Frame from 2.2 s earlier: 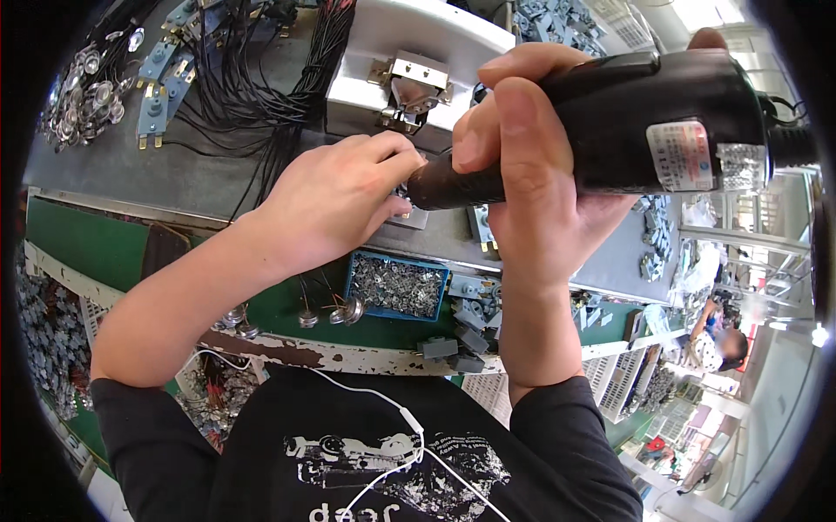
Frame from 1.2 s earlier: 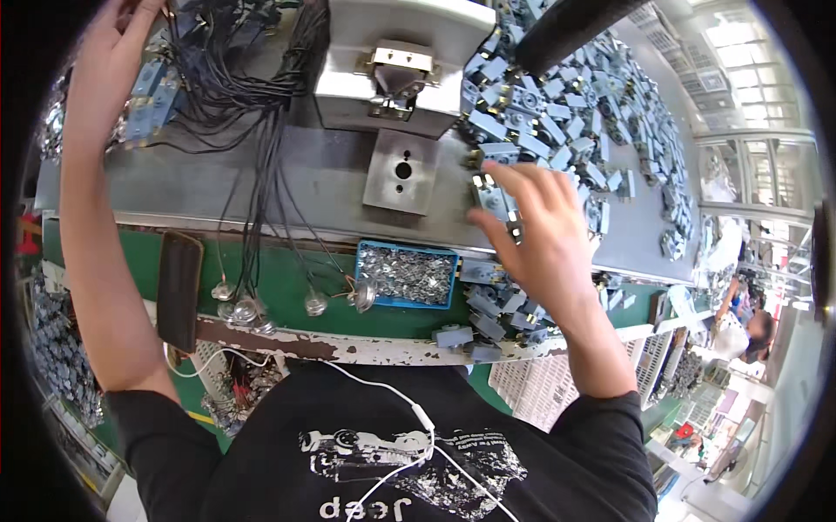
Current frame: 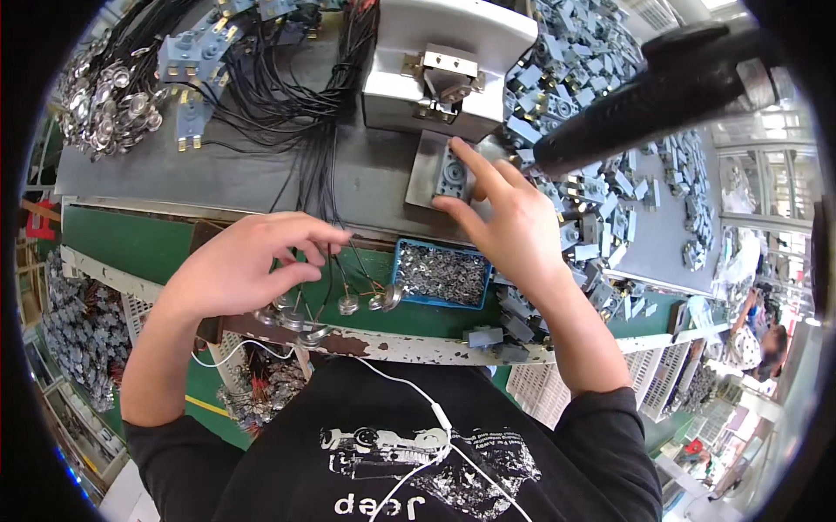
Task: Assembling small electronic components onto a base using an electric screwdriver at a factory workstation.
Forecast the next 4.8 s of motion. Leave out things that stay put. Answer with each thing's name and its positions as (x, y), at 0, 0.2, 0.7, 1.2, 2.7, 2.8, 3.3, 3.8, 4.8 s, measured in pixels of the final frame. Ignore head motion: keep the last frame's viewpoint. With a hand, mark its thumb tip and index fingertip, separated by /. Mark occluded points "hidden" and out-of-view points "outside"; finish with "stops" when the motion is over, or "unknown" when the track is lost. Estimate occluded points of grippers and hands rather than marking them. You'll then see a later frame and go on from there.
metal disc with black wire: hidden hidden hidden hidden (500, 174) (503, 172) (500, 196) (467, 230) (461, 226)
left hand: (309, 267)/(340, 235) (328, 264)/(329, 248) (375, 256)/(367, 238) (401, 214)/(392, 200) (425, 210)/(420, 195) (430, 209)/(424, 194) (426, 214)/(428, 205) (424, 244)/(408, 228) (407, 230)/(429, 228)
right hand: (442, 206)/(459, 138) (446, 200)/(458, 134) (379, 361)/(366, 331) (418, 310)/(425, 232) (505, 176)/(512, 143) (510, 172)/(514, 141) (522, 172)/(495, 159) (467, 258)/(457, 215) (468, 225)/(439, 203)

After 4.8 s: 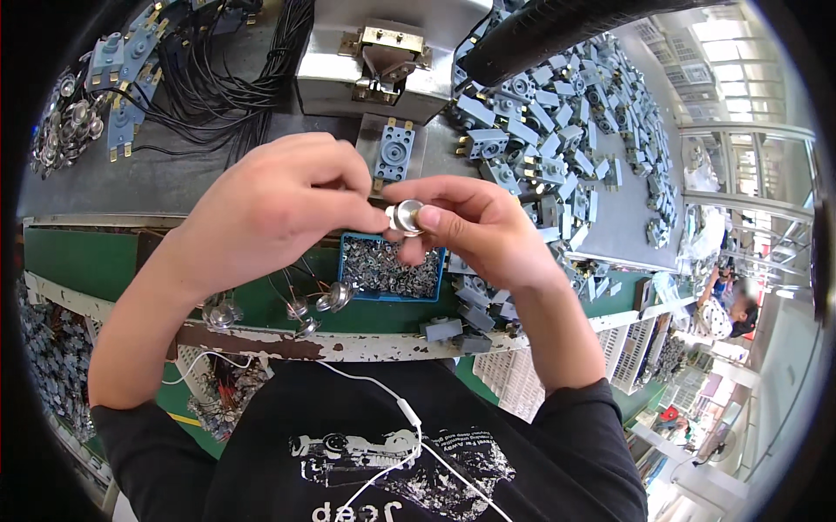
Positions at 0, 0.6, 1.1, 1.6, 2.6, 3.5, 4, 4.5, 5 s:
black electric screwdriver: (549, 29) (549, 29) (549, 29) (549, 29) outside (571, 9) (526, 8) (548, 43) (555, 86)
metal disc with black wire: (408, 217) (395, 96) (422, 143) (425, 147) (396, 143) (412, 144) (410, 141) (396, 150) (412, 150)
left hand: (349, 225)/(372, 222) (359, 158)/(375, 115) (357, 189)/(370, 147) (366, 176)/(383, 153) (376, 179)/(383, 161) (370, 175)/(380, 156) (369, 174)/(379, 156) (363, 183)/(386, 161) (380, 280)/(385, 275)
right hand: (415, 215)/(384, 192) (513, 145)/(509, 125) (404, 184)/(402, 145) (640, 116)/(682, 81) unknown

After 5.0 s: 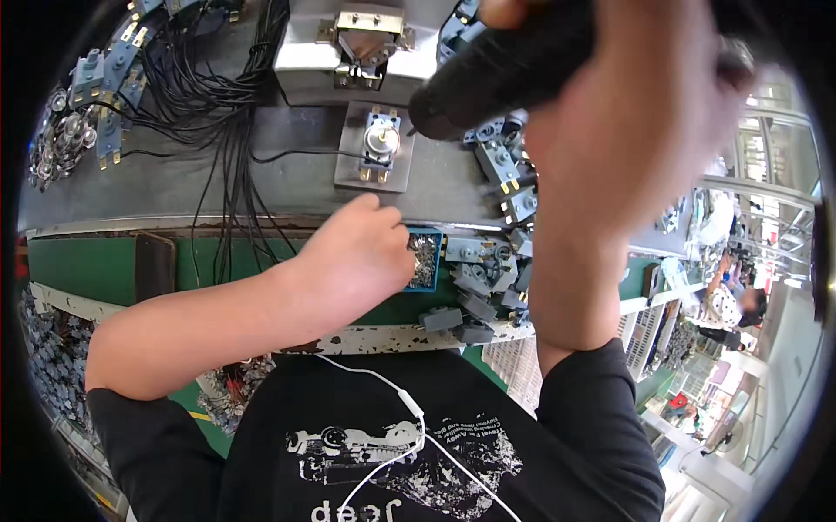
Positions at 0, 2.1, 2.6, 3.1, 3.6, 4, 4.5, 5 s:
black electric screwdriver: (542, 59) (640, 79) (568, 18) (569, 26) (562, 9) (640, 19) outside outside
blue-grey plastic switch base: (380, 145) (380, 145) (380, 145) (380, 145) (380, 145) (364, 161) (84, 85) (91, 68)
blue-grey plastic switch base: hidden hidden hidden hidden hidden hidden (539, 153) (386, 132)
metal disc with black wire: (381, 138) (381, 138) hidden hidden hidden (369, 159) hidden hidden
left hand: (375, 272)/(379, 267) (375, 174)/(370, 141) (371, 174)/(372, 134) (371, 174)/(374, 130) (378, 176)/(387, 131) (350, 197)/(372, 150) unknown
right hand: outside outside/(726, 11) outside (385, 11)/outside outside unknown

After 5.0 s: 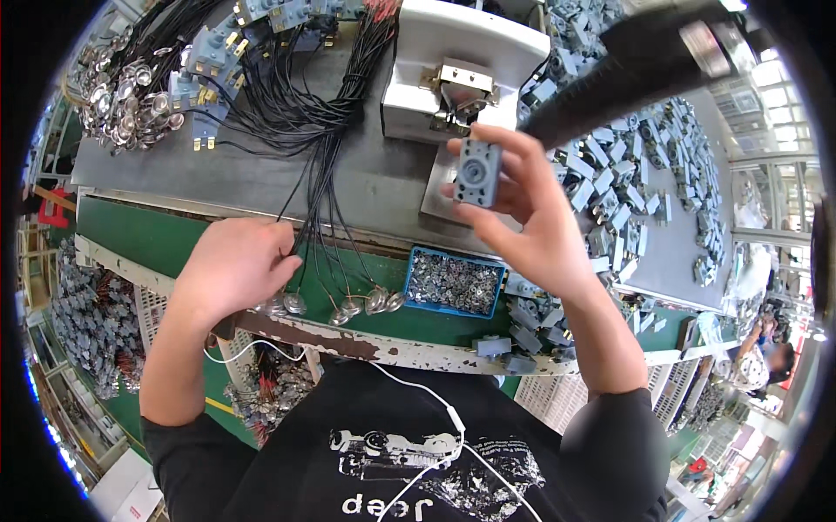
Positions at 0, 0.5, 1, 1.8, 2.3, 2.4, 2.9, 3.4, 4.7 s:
black electric screwdriver: (634, 72) (634, 72) (634, 72) (634, 72) (634, 72) (634, 72) (634, 72) (634, 72) (555, 37)
metal disc with black wire: hidden (329, 332) (464, 286) (503, 217) (504, 210) (516, 211) (505, 235) (458, 234) (471, 177)
left hand: (291, 266)/(273, 253) (328, 258)/(357, 231) (407, 249)/(421, 234) (414, 218)/(427, 203) (408, 226)/(412, 210) (433, 227)/(424, 215) (439, 231)/(458, 226) (415, 274)/(426, 273) (451, 194)/(449, 176)
right hand: (467, 214)/(473, 126) (458, 210)/(474, 146) (450, 311)/(449, 237) (502, 217)/(483, 206) (501, 214)/(487, 196) (507, 214)/(495, 196) (491, 255)/(480, 214) (456, 253)/(446, 235) outside

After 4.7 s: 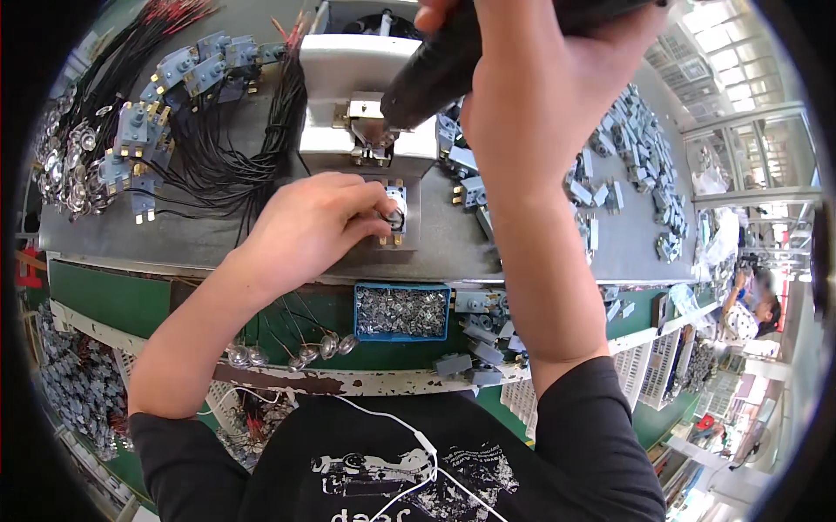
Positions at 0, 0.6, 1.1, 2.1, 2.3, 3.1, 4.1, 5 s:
black electric screwdriver: (464, 46) (559, 31) (531, 52) (474, 53) (537, 69) (586, 47) (611, 114) (536, 87)
left hand: (382, 226)/(377, 208) (383, 230)/(383, 211) (385, 230)/(384, 210) (382, 232)/(381, 209) (386, 316)/(395, 306) (391, 333)/(395, 321) (389, 233)/(384, 215) (388, 234)/(392, 195)
right hand: outside (391, 2)/outside (402, 13)/outside (367, 36)/outside outside (421, 26)/outside (492, 105)/(515, 72) (399, 125)/(413, 100)

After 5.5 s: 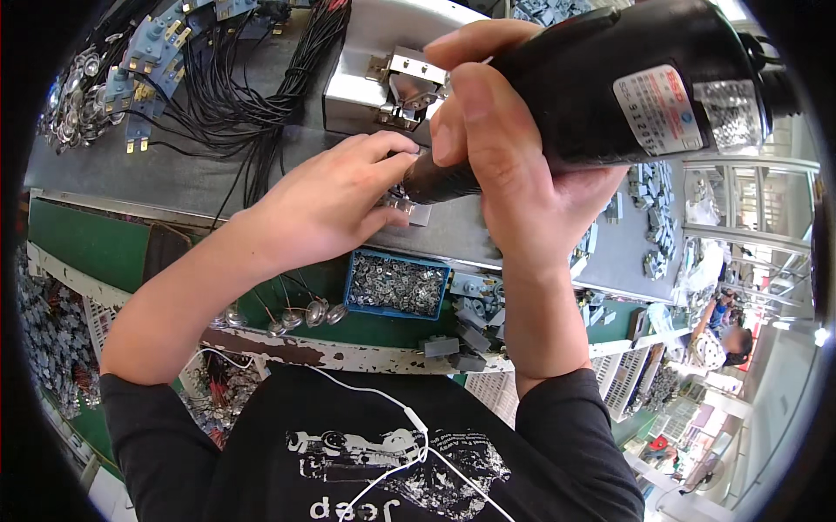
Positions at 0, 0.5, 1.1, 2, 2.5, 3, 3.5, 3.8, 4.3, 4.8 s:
black electric screwdriver: (594, 98) (613, 85) (598, 53) stops
blue-grey plastic switch base: hidden hidden (508, 178) (409, 179) stops
metal disc with black wire: hidden hidden (339, 301) (384, 309) (468, 275) (451, 221) (452, 201) (427, 254) (429, 243) (396, 253)
left hand: (396, 207)/(406, 164) (369, 205)/(403, 175) (242, 55)/(239, 29) (348, 255)/(345, 238) (385, 253)/(398, 240) (362, 210)/(367, 193) (376, 216)/(378, 196) (365, 230)/(374, 216) (368, 241)/(390, 247) (367, 278)/(386, 255)
right hand: (462, 78)/(460, 52) (604, 62)/(679, 63) (500, 189)/(501, 147) (410, 202)/(416, 159) (434, 295)/(438, 253) (441, 226)/(429, 188) (451, 205)/(439, 167) (429, 241)/(403, 229) (422, 250)/(399, 217) (422, 230)/(432, 173)

